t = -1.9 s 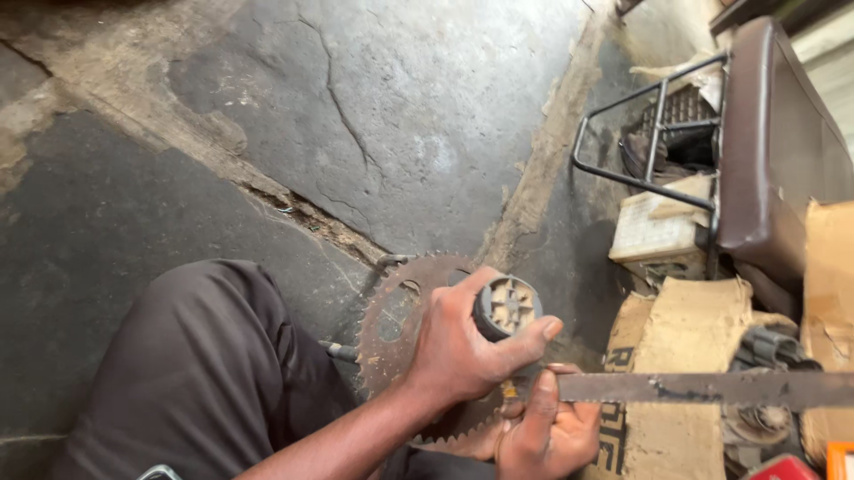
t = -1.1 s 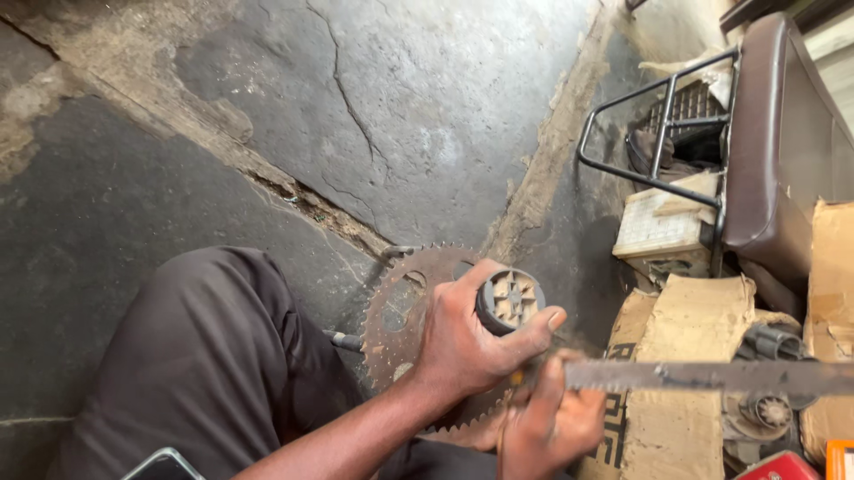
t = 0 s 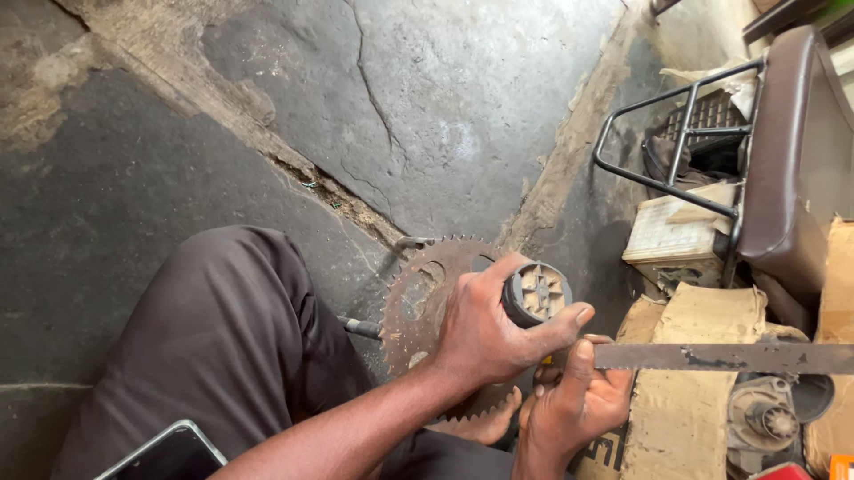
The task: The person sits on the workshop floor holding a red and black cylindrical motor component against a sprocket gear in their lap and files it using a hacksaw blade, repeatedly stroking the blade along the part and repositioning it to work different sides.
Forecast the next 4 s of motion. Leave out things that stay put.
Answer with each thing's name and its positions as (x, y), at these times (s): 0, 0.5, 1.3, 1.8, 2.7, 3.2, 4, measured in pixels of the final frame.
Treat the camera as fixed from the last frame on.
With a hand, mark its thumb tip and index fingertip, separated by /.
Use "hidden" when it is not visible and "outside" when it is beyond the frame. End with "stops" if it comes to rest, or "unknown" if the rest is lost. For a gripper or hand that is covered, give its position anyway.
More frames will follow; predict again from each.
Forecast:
red and black cylindrical motor component: (532, 309) (528, 314) (533, 317) (530, 317) (526, 316) (517, 318) (480, 324)
hacksaw blade: (707, 357) (706, 390) (704, 374) (711, 368) (698, 335) (680, 316) (632, 365)
left hand: (583, 315)/(541, 298) (581, 318)/(542, 300) (585, 329)/(542, 303) (581, 324)/(543, 302) (576, 323)/(538, 301) (565, 329)/(533, 305) (539, 337)/(491, 296)
right hand: (583, 342)/(585, 339) (569, 356)/(572, 353) (573, 348)/(570, 357) (576, 347)/(574, 345) (568, 339)/(565, 344) (562, 338)/(560, 336) (562, 370)/(561, 354)

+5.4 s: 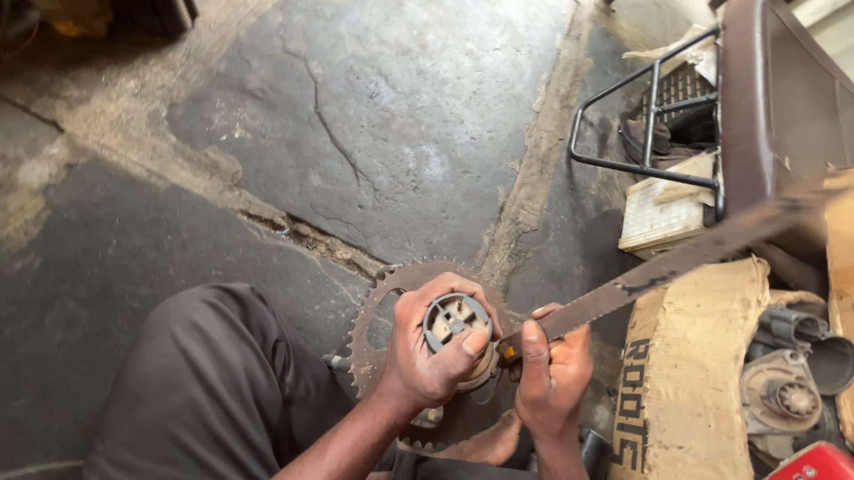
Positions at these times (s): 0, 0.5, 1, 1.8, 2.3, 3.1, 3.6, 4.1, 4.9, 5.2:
hacksaw blade: (634, 283) (654, 303) (658, 322) (666, 315) (668, 323) (678, 366) (685, 350) (677, 362) (673, 363) (666, 379)
left hand: (487, 336)/(482, 313) (491, 334)/(491, 318) (494, 327)/(497, 319) (496, 319)/(503, 319) stops
right hand: (531, 327)/(542, 314) (536, 346)/(549, 331) (539, 351)/(557, 333) (538, 349)/(556, 335) (544, 347)/(562, 339) (547, 358)/(565, 352) (548, 348)/(565, 343) (545, 351)/(563, 352) (546, 356)/(569, 352) (545, 357)/(575, 354)

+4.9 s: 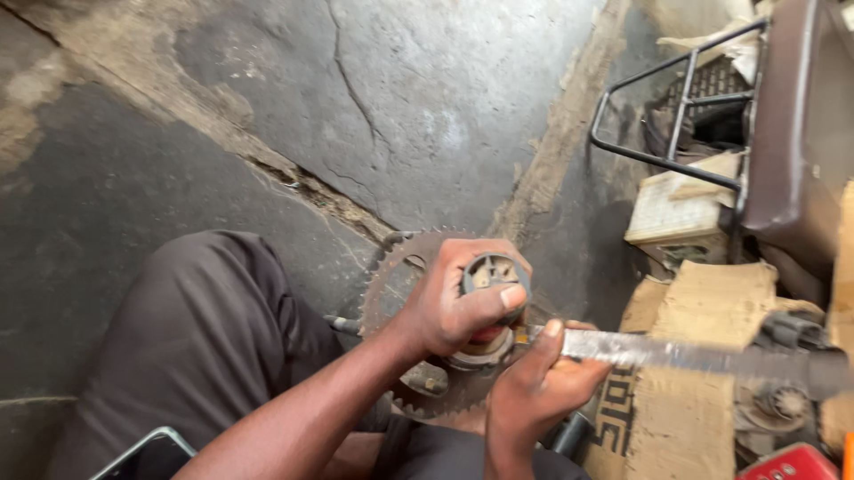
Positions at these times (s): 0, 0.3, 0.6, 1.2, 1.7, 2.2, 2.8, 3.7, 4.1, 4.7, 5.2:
hacksaw blade: (681, 355) (670, 369) (660, 387) (669, 380) (674, 363) (690, 376) (673, 355) (642, 330) (621, 252) (633, 251) (642, 262)
left hand: (517, 296)/(522, 293) (517, 294)/(522, 293) (511, 293)/(516, 294) (515, 295)/(518, 294) (516, 297)/(518, 293) (513, 298)/(514, 299) (503, 307)/(507, 302) (524, 237)/(506, 264) (522, 236)/(505, 263) (517, 251)/(500, 273) (523, 246)/(504, 270)
right hand: (552, 335)/(574, 334) (550, 336)/(580, 336) (547, 342)/(576, 341) (550, 344)/(576, 342) (550, 340)/(572, 338) (603, 336)/(613, 338) (548, 344)/(563, 337) (559, 327)/(563, 318) (542, 281)/(549, 274) (537, 291)/(545, 282) (540, 299)/(548, 291)

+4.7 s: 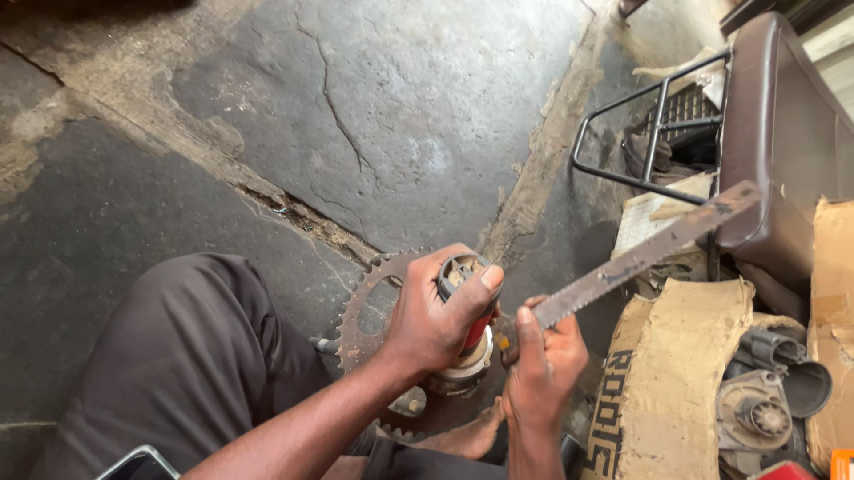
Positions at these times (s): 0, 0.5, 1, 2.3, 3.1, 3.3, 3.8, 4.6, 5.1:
hacksaw blade: (614, 272) (623, 283) (638, 307) (643, 325) (654, 314) (655, 320) (655, 312) (654, 316) (651, 295)
left hand: (496, 274)/(482, 296) (502, 269)/(487, 292) (506, 274)/(487, 298) (509, 275)/(490, 299) (512, 286)/(491, 303) stops
right hand: (523, 313)/(531, 304) (526, 321)/(535, 313) (529, 334)/(537, 327) (544, 339)/(548, 331) (540, 339)/(545, 331) (541, 340)/(545, 332) (538, 341)/(542, 330) (543, 342)/(549, 332) (539, 337)/(545, 325)

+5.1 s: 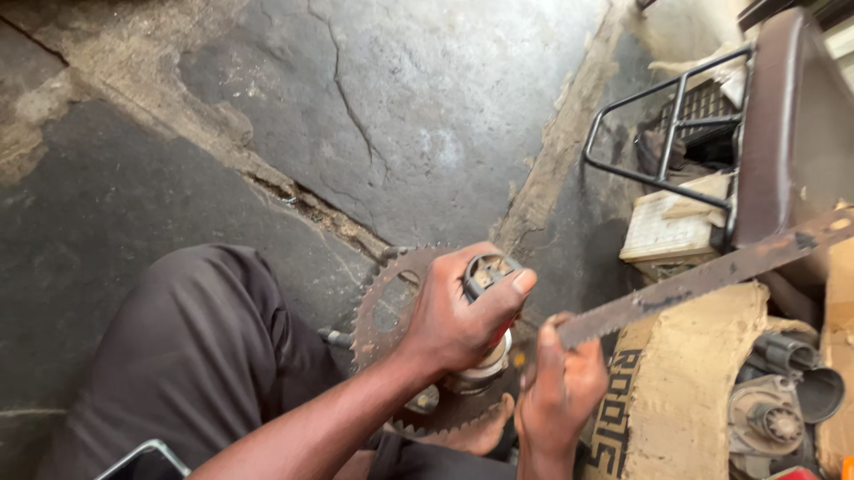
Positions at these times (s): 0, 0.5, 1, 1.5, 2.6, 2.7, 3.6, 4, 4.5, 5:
red and black cylindrical motor component: (490, 317) (488, 316) (486, 318) (489, 316) (485, 321) (486, 320) (486, 322) (475, 336) (474, 330) (482, 328)
hacksaw blade: (664, 293) (643, 294) (641, 301) (645, 281) (658, 308) (657, 293) (655, 321) (647, 342) (655, 381) (634, 293)
left hand: (525, 279)/(507, 296) (524, 277)/(506, 295) (524, 274)/(503, 295) (529, 273)/(510, 296) (525, 281)/(504, 301) (525, 280)/(503, 300) (523, 285)/(503, 303) (506, 299)/(495, 310) (503, 289)/(496, 303) (517, 285)/(502, 302)
right hand: (549, 333)/(554, 321) (542, 329)/(548, 318) (542, 326)/(548, 315) (548, 313)/(553, 307) (539, 340)/(546, 328) (543, 338)/(548, 328) (584, 343)/(580, 330) (535, 366)/(542, 354) (518, 377)/(528, 364) (522, 360)/(520, 352)

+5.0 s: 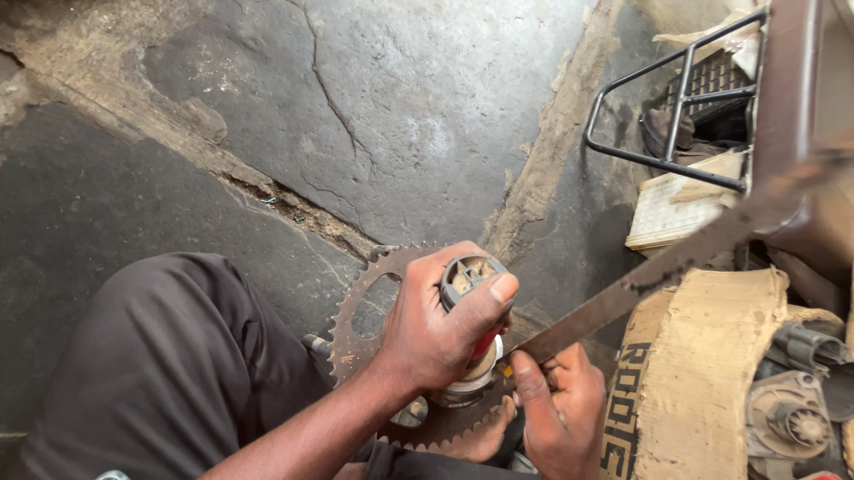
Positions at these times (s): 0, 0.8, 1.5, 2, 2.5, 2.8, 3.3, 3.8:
red and black cylindrical motor component: (475, 328) (472, 321) (425, 279) (419, 255) (415, 289) (408, 314) (417, 351) (413, 371)
hacksaw blade: (640, 283) (693, 343) (659, 317) (662, 324) (649, 402) (622, 442) (625, 302) (608, 367)
left hand: (510, 282)/(497, 299) (498, 268)/(492, 293) (413, 207)/(436, 222) (396, 179)/(410, 181) (387, 235)/(385, 232) (374, 259)/(379, 256) (380, 290)/(390, 278) (385, 317)/(396, 298)
right hand: (523, 357)/(521, 348) (568, 348)/(566, 336) (519, 312)/(533, 284) (529, 304)/(540, 280) (537, 354)/(551, 337) (561, 390)/(571, 373) (517, 346)/(520, 330) (479, 408)/(481, 392)

